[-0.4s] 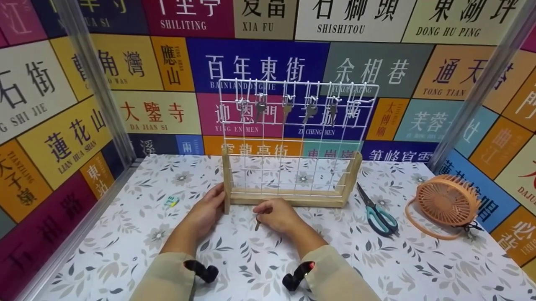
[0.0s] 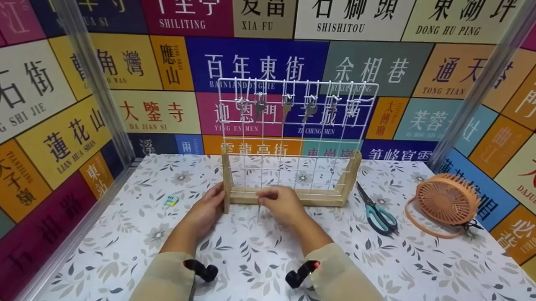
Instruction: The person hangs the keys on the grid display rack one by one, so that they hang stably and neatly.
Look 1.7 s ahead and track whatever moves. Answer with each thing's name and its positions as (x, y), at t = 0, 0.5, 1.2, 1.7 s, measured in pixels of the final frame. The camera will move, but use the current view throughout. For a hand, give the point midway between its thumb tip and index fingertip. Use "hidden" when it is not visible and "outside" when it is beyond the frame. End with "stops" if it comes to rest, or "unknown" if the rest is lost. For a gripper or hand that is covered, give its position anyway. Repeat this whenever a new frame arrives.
small metal key: (259, 208) (288, 173) (369, 124) (373, 110)
right hand: (264, 193) (294, 157) (376, 106) (385, 87)

